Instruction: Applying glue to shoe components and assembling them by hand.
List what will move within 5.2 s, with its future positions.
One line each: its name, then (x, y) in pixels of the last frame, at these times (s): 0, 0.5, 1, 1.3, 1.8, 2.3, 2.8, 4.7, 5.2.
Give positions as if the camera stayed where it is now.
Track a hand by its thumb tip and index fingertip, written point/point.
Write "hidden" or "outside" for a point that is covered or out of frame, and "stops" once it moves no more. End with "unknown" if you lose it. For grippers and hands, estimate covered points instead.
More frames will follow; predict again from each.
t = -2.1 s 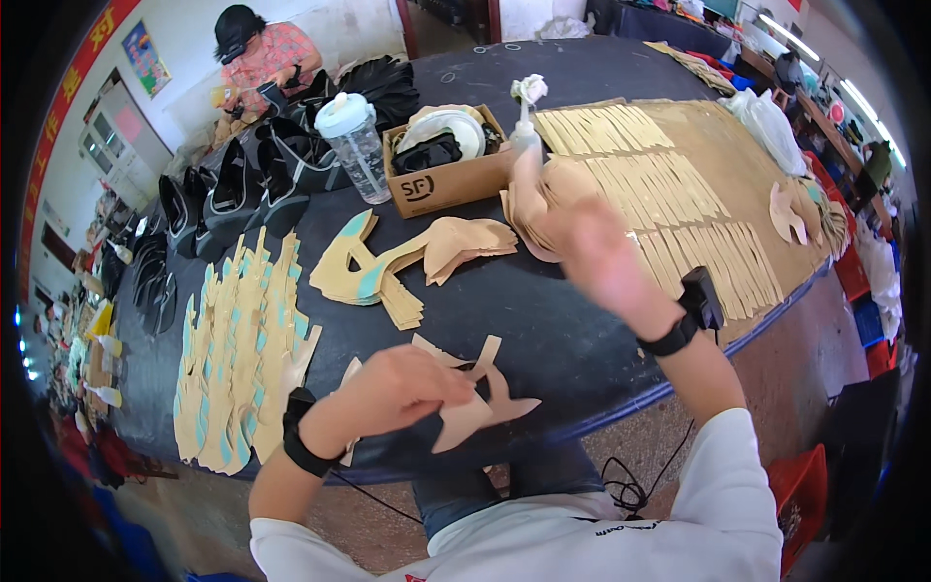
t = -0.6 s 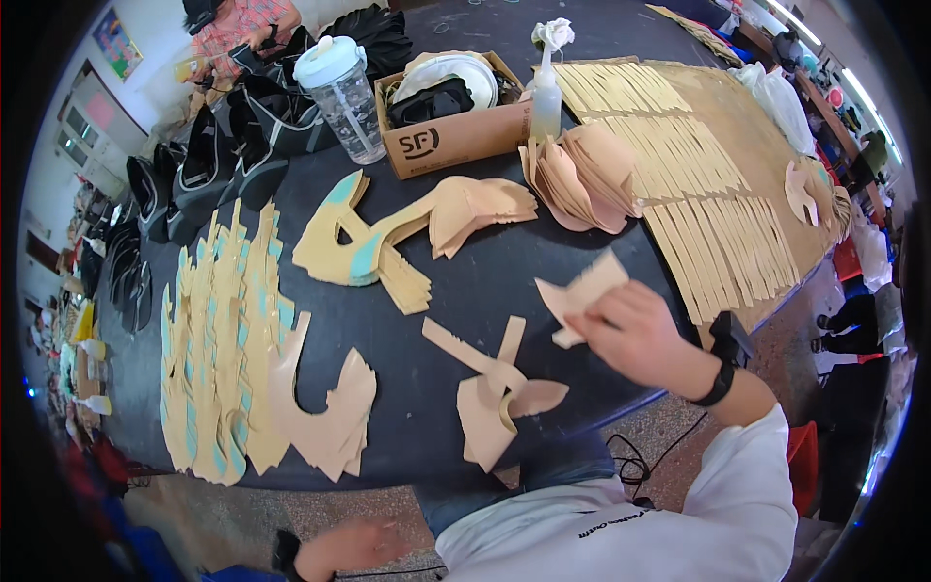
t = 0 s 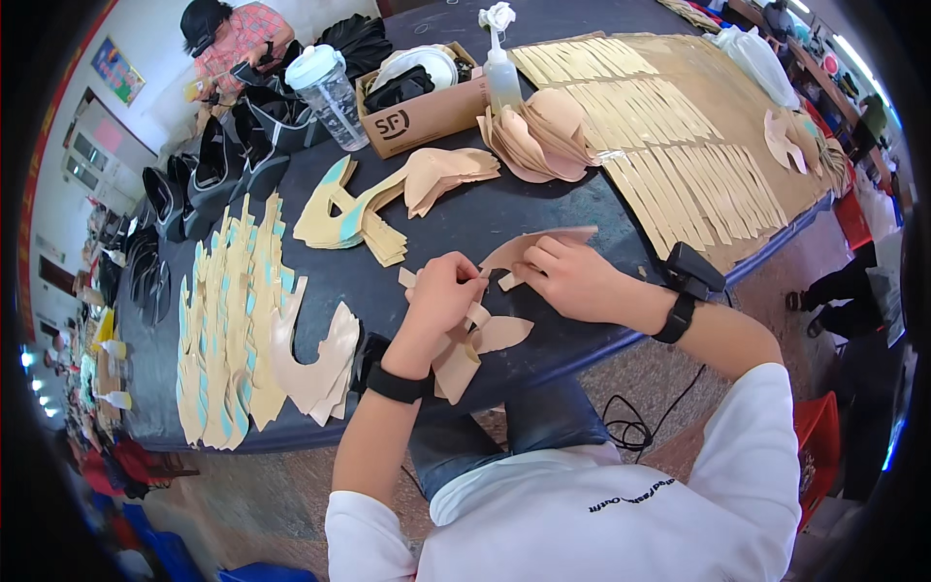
beige cross-strap shoe upper with teal patches: (463, 346) (464, 359) (465, 359) (466, 359) (445, 326) (447, 303) (326, 232) (256, 468) (270, 230)
pinkish-beige heel lining piece: (532, 246) (537, 249) (543, 249) (543, 244) (529, 243) (541, 249) (445, 167) (398, 293) (412, 136)
left hand: (479, 282)/(467, 278) (494, 294)/(488, 301) (497, 294)/(485, 306) (502, 295)/(488, 306) (496, 385)/(506, 360) (431, 323)/(436, 311) (305, 208)/(316, 206) (217, 441)/(231, 425) (262, 201)/(274, 203)
right hand: (542, 282)/(533, 268) (546, 294)/(520, 283) (549, 304)/(524, 293) (533, 305)/(521, 290) (541, 291)/(527, 277) (557, 257)/(553, 250) (429, 136)/(425, 140) (399, 255)/(381, 252) (411, 112)/(422, 117)

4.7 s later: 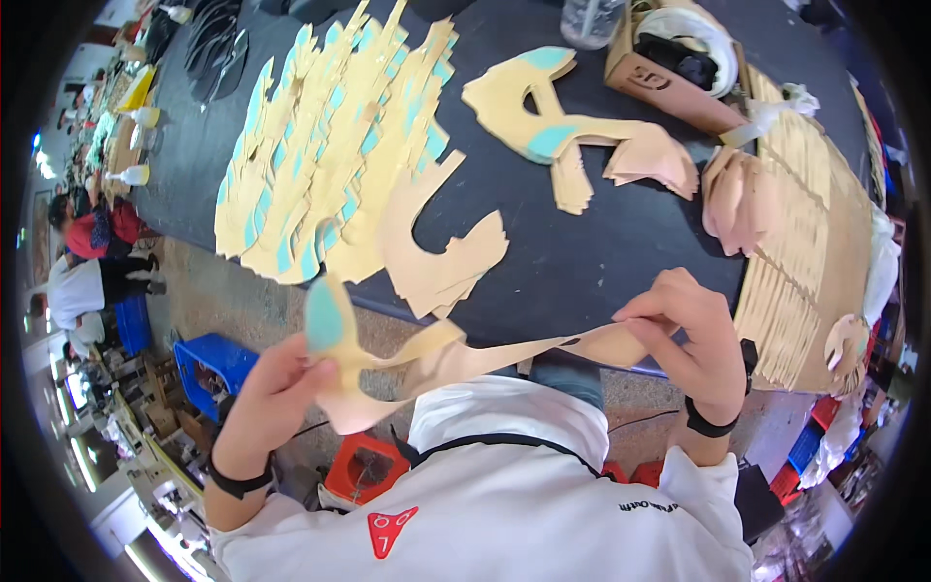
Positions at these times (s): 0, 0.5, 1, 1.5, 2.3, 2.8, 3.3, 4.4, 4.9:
beige cross-strap shoe upper with teal patches: (371, 390) (473, 119) (509, 111) (515, 105) (526, 113) (514, 107) stops
pinkish-beige heel lining piece: (618, 343) (690, 166) (661, 153) stops
left hand: (336, 365)/(351, 341) (486, 82)/(489, 81) (522, 71)/(528, 76) (516, 67)/(521, 49) (547, 102)/(545, 100) (628, 204)/(623, 184) (416, 375)/(426, 371) (383, 412)/(383, 418) (455, 385)/(449, 379)
right hand: (644, 327)/(637, 320) (704, 139)/(705, 146) (662, 124)/(661, 126) (580, 156)/(587, 142) (583, 328)/(579, 310) (609, 390)/(599, 382) (579, 371)/(571, 379) (569, 435)/(568, 442) (674, 421)/(670, 412)

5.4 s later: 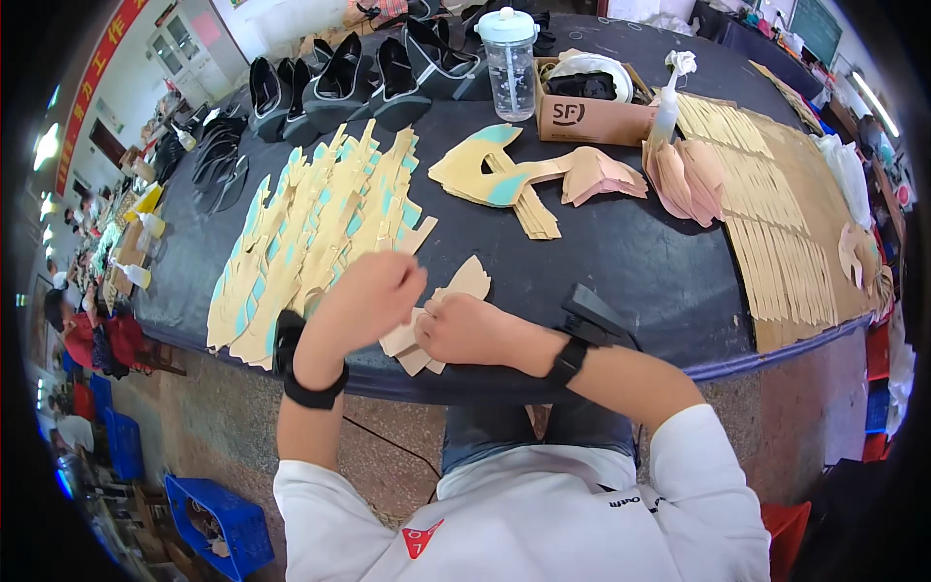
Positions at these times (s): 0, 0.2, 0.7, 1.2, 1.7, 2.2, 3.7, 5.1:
beige U-shaped shoe upper piece: (415, 338) (413, 238) (653, 134) (609, 333) (611, 360) (606, 361) (606, 361) (611, 366)
narrow beige strap strip: hidden hidden hidden hidden hidden hidden (752, 248) (613, 308)
left hand: (421, 276)/(406, 298) (416, 339)/(399, 335) (528, 191)/(510, 59) (559, 326)/(590, 306) (550, 376)/(581, 341) (621, 237)/(633, 216) (738, 247)/(735, 208) (631, 310)/(627, 316)
right hand: (441, 341)/(435, 328) (455, 229)/(452, 227) (694, 143)/(675, 129) (658, 337)/(648, 329) (767, 224)/(771, 214) (658, 172)/(664, 171) (770, 250)/(758, 240) (660, 337)/(656, 324)

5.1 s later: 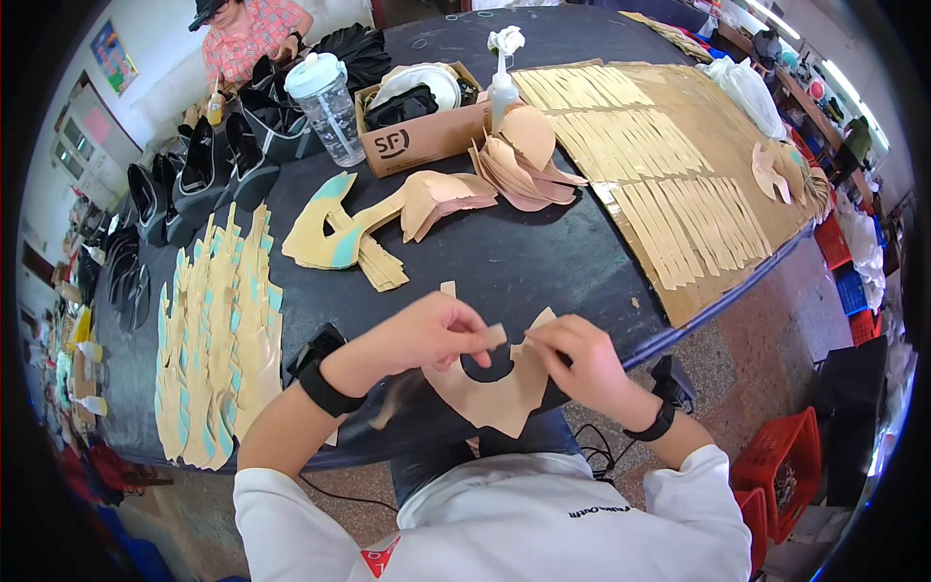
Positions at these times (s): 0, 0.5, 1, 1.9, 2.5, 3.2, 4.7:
beige U-shaped shoe upper piece: (492, 400) (493, 401) (493, 401) (494, 401) (492, 401) (493, 396) (415, 432)
narrow beige strap strip: (473, 343) (483, 352) (484, 352) (485, 353) (460, 347) (436, 343) (431, 393)
pinkish-beige heel lining piece: (528, 134) (528, 134) (528, 134) (528, 134) (528, 134) (519, 117) (512, 285)
left hand: (489, 342)/(490, 348) (504, 353)/(494, 362) (504, 356)/(492, 364) (508, 355)/(493, 363) (415, 347)/(401, 358) (452, 419)/(468, 392) (454, 333)/(446, 337)
right hand: (541, 354)/(531, 343) (540, 378)/(526, 361) (540, 377)/(526, 361) (537, 366)/(529, 362) (530, 373)/(523, 367) (535, 132)/(538, 126) (509, 349)/(487, 331)

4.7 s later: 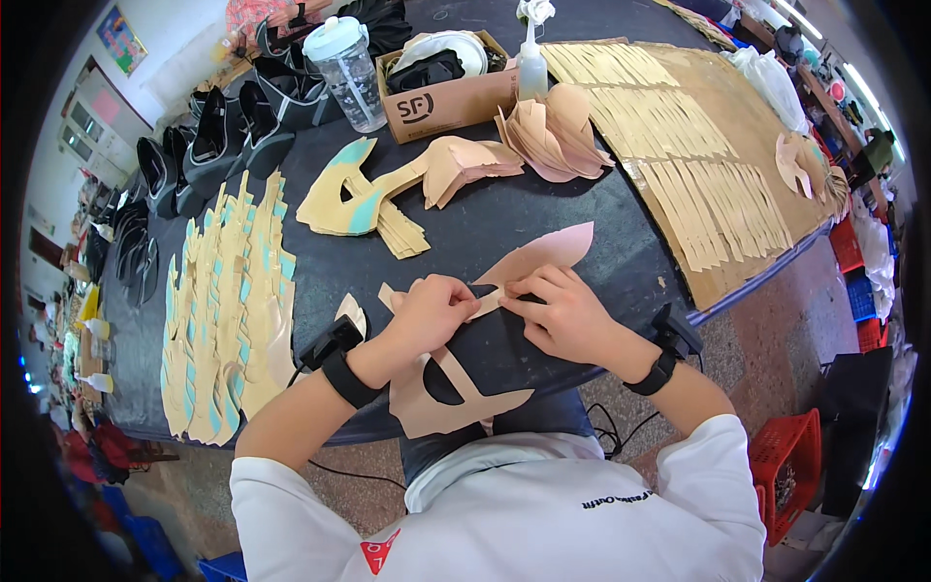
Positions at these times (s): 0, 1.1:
beige U-shaped shoe upper piece: (429, 407) (426, 357)
narrow beige strap strip: (448, 367) (422, 329)
pinkish-beige heel lining piece: (535, 258) (544, 233)
left hand: (474, 305)/(465, 309) (455, 408)/(474, 366)
right hand: (531, 324)/(509, 304) (536, 274)/(534, 264)

